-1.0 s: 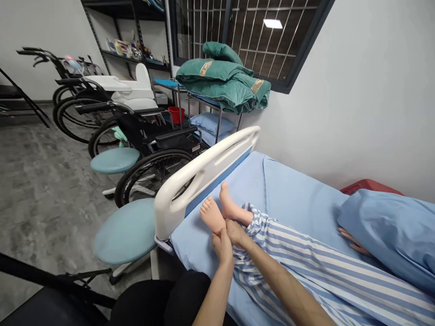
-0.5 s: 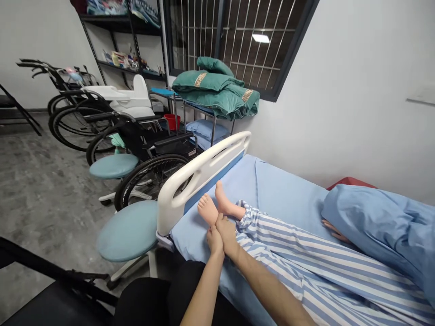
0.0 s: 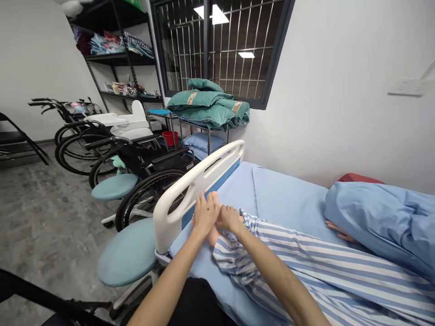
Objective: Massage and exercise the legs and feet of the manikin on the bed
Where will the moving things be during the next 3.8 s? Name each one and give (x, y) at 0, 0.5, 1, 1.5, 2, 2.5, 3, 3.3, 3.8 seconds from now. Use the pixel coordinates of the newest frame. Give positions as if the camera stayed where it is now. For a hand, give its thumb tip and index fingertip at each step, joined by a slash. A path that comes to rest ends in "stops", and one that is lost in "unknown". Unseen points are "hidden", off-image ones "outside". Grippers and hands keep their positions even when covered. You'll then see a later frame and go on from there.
manikin's right foot: (215, 203) (218, 216) (218, 216) (217, 215) (217, 215) (219, 216) (218, 215) (219, 215) (217, 211)

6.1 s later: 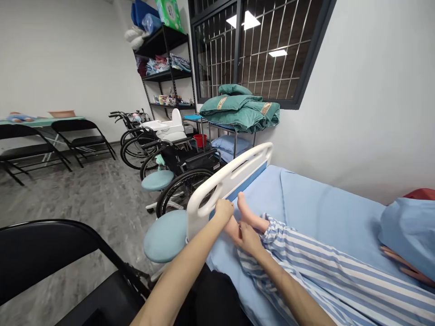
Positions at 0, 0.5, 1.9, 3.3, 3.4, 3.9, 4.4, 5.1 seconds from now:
right hand: (234, 234)/(237, 227) (238, 244)/(239, 232) stops

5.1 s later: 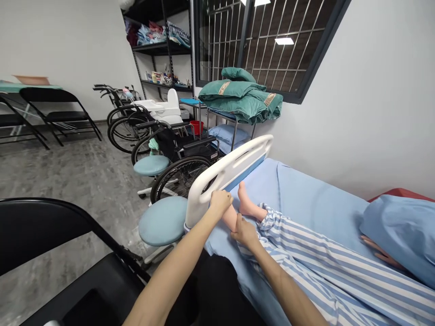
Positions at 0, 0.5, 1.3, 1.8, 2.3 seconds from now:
manikin's right foot: (246, 203) (246, 203) (246, 203) (243, 195) (241, 192)
right hand: (235, 232)/(236, 221) (234, 232)/(237, 221) (233, 223)/(237, 212) (242, 205)/(243, 201) unknown

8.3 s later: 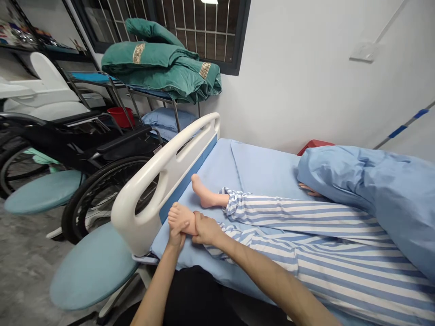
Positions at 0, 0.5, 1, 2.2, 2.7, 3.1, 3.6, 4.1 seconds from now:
right hand: (191, 239)/(192, 219) (192, 240)/(193, 220) (190, 240)/(192, 219) (188, 223)/(190, 200) (225, 201)/(222, 197) (207, 209)/(205, 202) (233, 199)/(231, 194) (233, 197)/(229, 193)

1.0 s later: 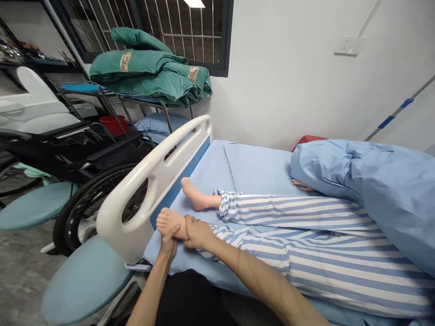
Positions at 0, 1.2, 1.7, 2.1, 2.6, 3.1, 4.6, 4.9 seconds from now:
left hand: (177, 224)/(175, 219) (193, 243)/(194, 246) (196, 252)/(188, 259) (172, 242)/(170, 249) (185, 230)/(182, 228) (224, 185)/(225, 191) (224, 188)/(225, 195) (224, 190)/(225, 193)
right hand: (184, 245)/(185, 224) (180, 228)/(181, 205) (218, 203)/(215, 199) (199, 212)/(197, 206) (225, 201)/(223, 195) (225, 199)/(222, 195) (228, 184)/(228, 192) (226, 186)/(226, 192)

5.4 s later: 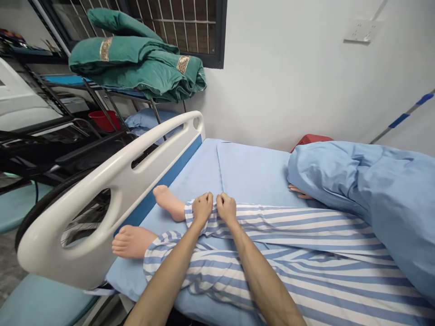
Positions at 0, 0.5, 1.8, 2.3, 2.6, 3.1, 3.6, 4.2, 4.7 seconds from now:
left hand: (210, 193)/(211, 203) (222, 197)/(224, 206) unknown
right hand: (220, 195)/(220, 204) (226, 190)/(229, 200) (240, 189)/(241, 200) (244, 188)/(247, 199) (245, 191)/(245, 202) (255, 188)/(256, 199) (264, 188)/(265, 199) (267, 188)/(268, 198) (263, 194)/(262, 198)

